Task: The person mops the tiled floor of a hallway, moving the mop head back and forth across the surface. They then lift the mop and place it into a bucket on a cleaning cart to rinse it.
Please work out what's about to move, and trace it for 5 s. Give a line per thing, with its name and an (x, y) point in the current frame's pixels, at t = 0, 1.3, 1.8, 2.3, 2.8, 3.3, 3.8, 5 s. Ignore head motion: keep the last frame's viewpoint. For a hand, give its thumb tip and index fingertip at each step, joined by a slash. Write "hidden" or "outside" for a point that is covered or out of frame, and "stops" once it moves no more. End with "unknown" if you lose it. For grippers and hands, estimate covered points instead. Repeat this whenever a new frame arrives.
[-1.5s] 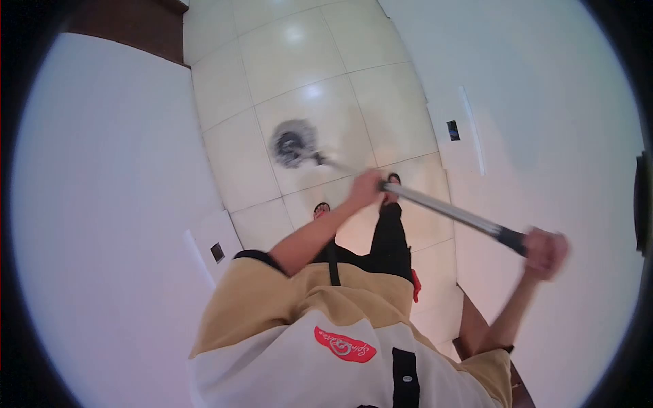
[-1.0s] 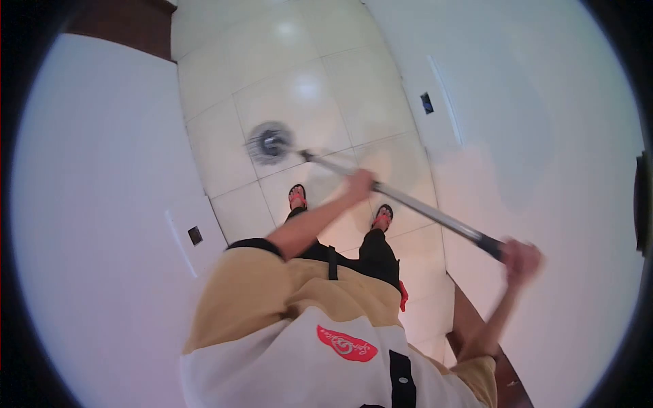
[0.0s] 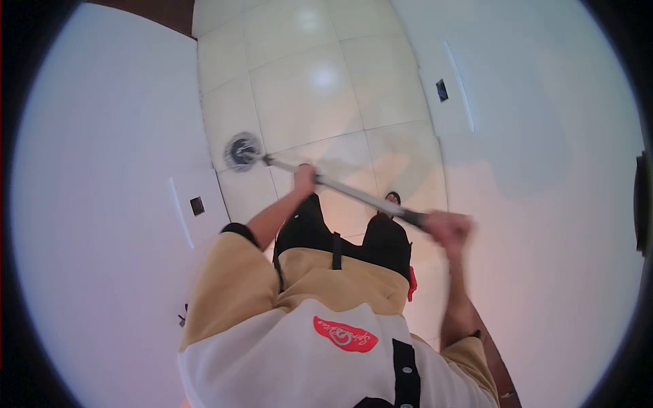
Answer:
spin mop with metal handle: (324, 181) (481, 288) (372, 293) (434, 308) (438, 341) (347, 346) (468, 367) (449, 386)
left hand: (319, 182)/(315, 173) (472, 278)/(476, 273) (370, 273)/(371, 266) (422, 291)/(424, 285) (437, 323)/(439, 320) (340, 317)/(337, 314) (468, 351)/(470, 346) (450, 371)/(453, 368)
right hand: (437, 224)/(435, 232) (542, 386)/(536, 386) (497, 370)/(492, 368) (512, 367)/(516, 365) outside (412, 395)/(409, 390) outside outside

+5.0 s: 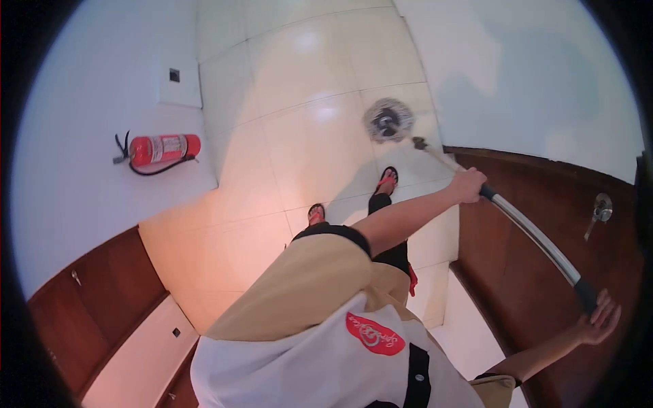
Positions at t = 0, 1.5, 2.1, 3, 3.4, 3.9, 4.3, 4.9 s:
spin mop with metal handle: (488, 192) (294, 246) (489, 274) (174, 288) (179, 282) (155, 272) (135, 262) (145, 270)
left hand: (478, 194)/(480, 187) (291, 226)/(288, 221) (473, 258)/(474, 251) (194, 267)/(174, 260) (213, 278)/(199, 265) (170, 270)/(168, 268) (144, 254)/(143, 253) (154, 268)/(154, 265)
right hand: (612, 313)/(607, 313) (384, 307)/(384, 308) (558, 365)/(556, 362) (175, 318)/(173, 313) (202, 319)/(200, 308) (154, 309)/(159, 295) (130, 273)/(132, 268) (139, 291)/(144, 282)

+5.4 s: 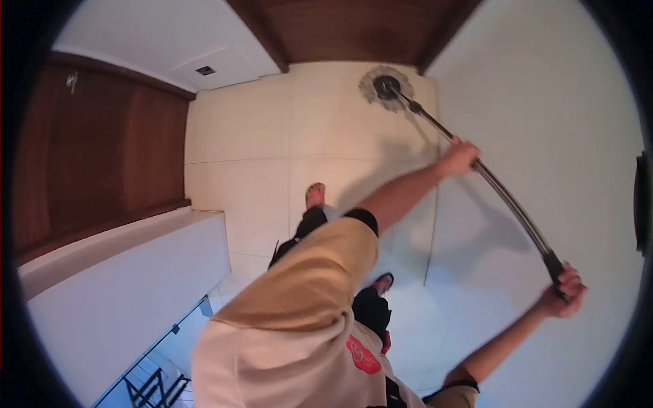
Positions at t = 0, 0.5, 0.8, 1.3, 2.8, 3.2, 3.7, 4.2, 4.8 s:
spin mop with metal handle: (477, 165) (216, 88) (258, 98) (439, 122) (382, 293) (407, 294) (300, 239) (448, 276) (218, 164)
left hand: (473, 171)/(471, 160) (241, 109)/(238, 100) (271, 118)/(273, 109) (440, 142)/(442, 138) (377, 273)/(379, 269) (407, 277)/(406, 273) (303, 225)/(302, 222) (443, 265)/(444, 262) (229, 165)/(227, 155)
right hand: (583, 288)/(568, 295) (257, 66)/(252, 81) (323, 112)/(322, 125) (590, 280)/(562, 313) (486, 396)/(479, 394) unknown

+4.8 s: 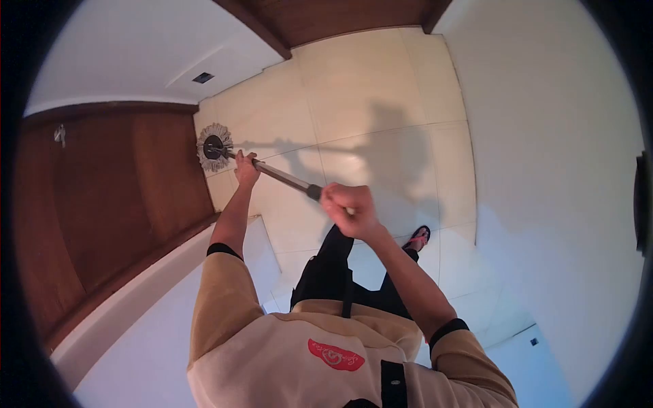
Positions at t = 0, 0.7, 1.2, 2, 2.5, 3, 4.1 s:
spin mop with metal handle: (262, 166) (523, 214) (387, 249) (394, 325) (471, 356) (441, 374) (402, 384)
left hand: (265, 165)/(260, 155) (503, 206)/(508, 199) (362, 227)/(362, 223) (379, 293)/(378, 285) (461, 326)/(462, 325) (431, 345)/(434, 342) (389, 353)/(393, 350)
right hand: (336, 207)/(342, 212) (604, 333)/(591, 349) (482, 316)/(479, 316) (471, 386)/(466, 386) outside outside outside

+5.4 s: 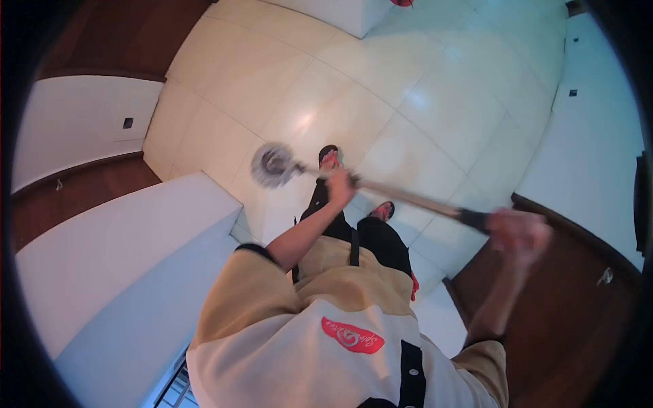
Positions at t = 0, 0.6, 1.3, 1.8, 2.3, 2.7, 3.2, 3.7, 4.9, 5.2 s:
spin mop with metal handle: (359, 183) (352, 134) (356, 59) (448, 187) (506, 312) (437, 201) (486, 320) (466, 350) (447, 367) (437, 361)
left hand: (359, 179)/(352, 178) (359, 152)/(356, 143) (350, 81)/(346, 78) (415, 173)/(421, 169) (492, 303)/(498, 301) (403, 182)/(405, 174) (467, 299)/(470, 300) (452, 335)/(455, 333) (439, 350)/(443, 350) (429, 345)/(434, 343)
right hand: (514, 230)/(507, 230) (584, 149)/(572, 179) (484, 114)/(472, 133) (495, 295)/(489, 292) (499, 404)/(490, 406) (480, 294)/(475, 294) (478, 401)/(471, 399) outside outside outside

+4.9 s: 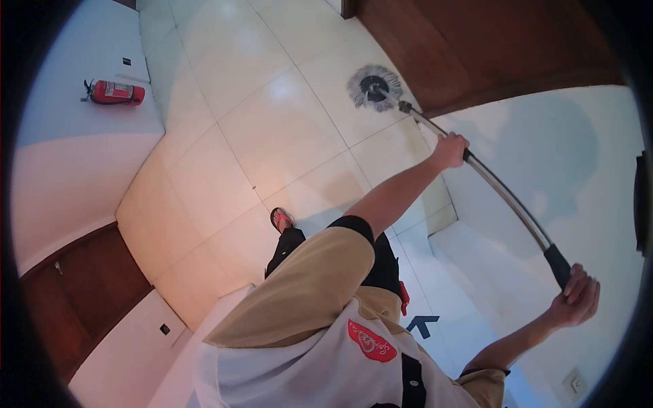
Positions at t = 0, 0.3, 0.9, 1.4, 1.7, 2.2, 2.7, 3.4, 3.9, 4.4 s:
spin mop with metal handle: (468, 156) (417, 174) (399, 219) (451, 220) (270, 289) (307, 272) (492, 293) (358, 333) (472, 325) (357, 358)
left hand: (456, 159)/(460, 153) (412, 175)/(411, 166) (389, 215)/(388, 210) (449, 215)/(448, 208) (278, 274)/(275, 269) (304, 252)/(304, 248) (486, 271)/(488, 267) (342, 307)/(337, 303) (471, 301)/(472, 297) (344, 332)/(341, 327)
right hand: (595, 282)/(581, 299) (613, 253)/(600, 271) (526, 275)/(526, 272) (606, 309)/(595, 322) (354, 325)/(351, 318) (405, 317)/(402, 315) (550, 380)/(539, 384) (435, 367)/(433, 368) (541, 395)/(533, 398) (421, 390)/(419, 389)

